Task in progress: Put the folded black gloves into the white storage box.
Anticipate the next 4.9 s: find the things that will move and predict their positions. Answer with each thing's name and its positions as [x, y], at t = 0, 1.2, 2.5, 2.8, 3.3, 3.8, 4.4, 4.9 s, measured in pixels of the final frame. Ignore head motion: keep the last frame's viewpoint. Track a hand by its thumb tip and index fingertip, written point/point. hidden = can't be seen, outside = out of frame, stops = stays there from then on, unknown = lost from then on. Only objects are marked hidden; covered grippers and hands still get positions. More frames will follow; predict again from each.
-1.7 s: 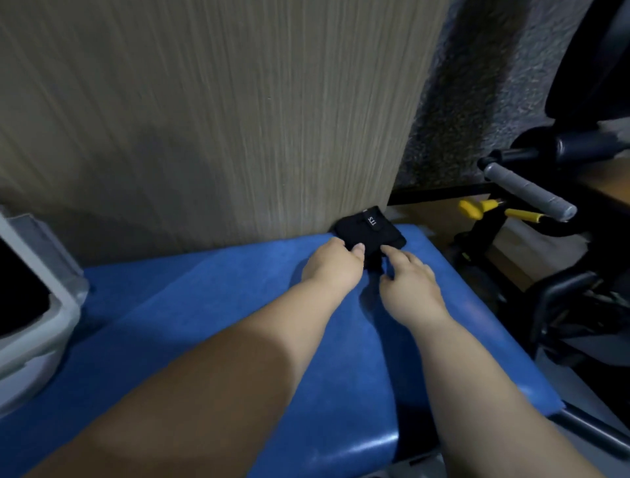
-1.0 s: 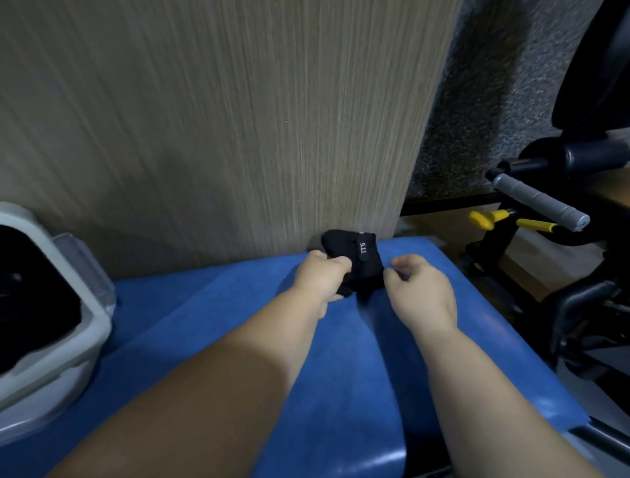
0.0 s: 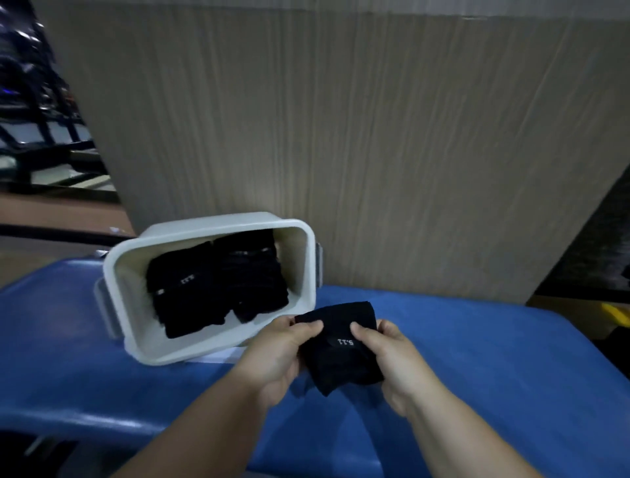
folded black gloves: [341, 347] [183, 267] [165, 268] [165, 270] [164, 263] [160, 256] stops
white storage box: [210, 288] [210, 288] [210, 288] [210, 288] [210, 288] [210, 288] [234, 281] [281, 277]
left hand: [322, 326]/[323, 323] [148, 271]/[158, 263] [169, 278]/[159, 256] [171, 281]/[159, 260] [172, 274]/[146, 254] [164, 301]/[164, 291] [117, 321]/[115, 328] [161, 306]/[174, 321]
right hand: [349, 324]/[355, 327] [212, 253]/[227, 246] [188, 270]/[186, 245] [189, 275]/[188, 251] [214, 271]/[213, 246] [300, 297]/[314, 285] [303, 295]/[307, 305] [368, 295]/[375, 317]

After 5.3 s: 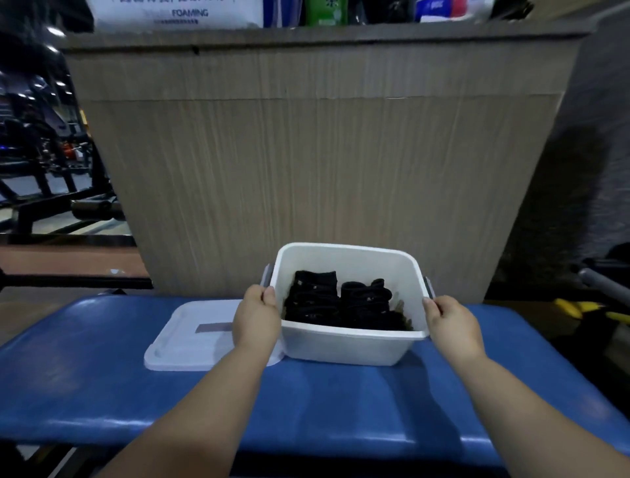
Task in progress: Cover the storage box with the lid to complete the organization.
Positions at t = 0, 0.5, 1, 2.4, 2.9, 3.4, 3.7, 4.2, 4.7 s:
white storage box: [348, 307] [390, 318] [390, 319] [388, 328] stops
white lid with gray handle: [212, 334] [212, 334] [212, 334] [216, 333] [196, 337] [199, 283] [273, 261] [391, 281] [393, 287]
left hand: [264, 286]/[269, 301] [310, 285]/[312, 300] [309, 287]/[310, 304] [164, 339]/[145, 340] [125, 352]/[134, 363] [120, 304]/[132, 308] [198, 272]/[209, 280] [320, 280]/[322, 280] [323, 288]/[316, 273]
right hand: [429, 298]/[431, 319] [468, 292]/[471, 313] [474, 290]/[486, 297] [256, 336]/[281, 323] [243, 329]/[264, 319] [248, 275]/[270, 271] [325, 258]/[346, 265] [448, 284]/[468, 277] [445, 294]/[455, 302]

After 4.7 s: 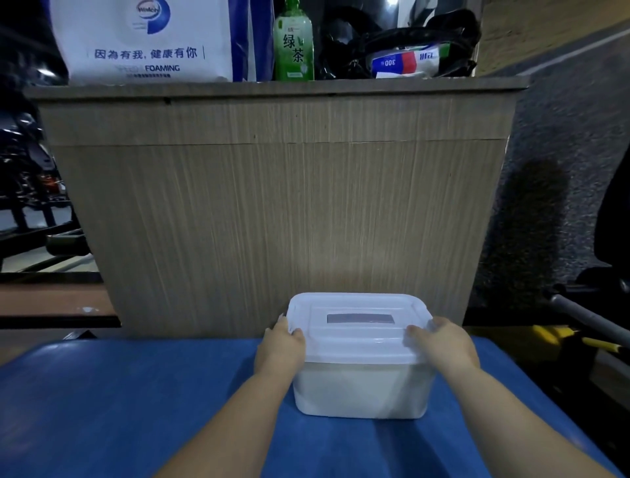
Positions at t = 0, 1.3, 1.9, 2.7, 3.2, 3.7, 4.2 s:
white lid with gray handle: [360, 326] [359, 329] [359, 330] [359, 330] [358, 330] [350, 322] [343, 314]
left hand: [293, 328]/[287, 312] [299, 322]/[288, 307] [296, 326]/[292, 325] [297, 324]/[288, 319] [310, 328]/[292, 311] [326, 341]/[301, 312] [319, 333]/[295, 304]
right hand: [414, 330]/[425, 338] [418, 320]/[421, 324] [420, 324]/[432, 317] [422, 326]/[432, 342] [416, 328]/[434, 319] [404, 316]/[420, 308] [394, 310]/[411, 302]

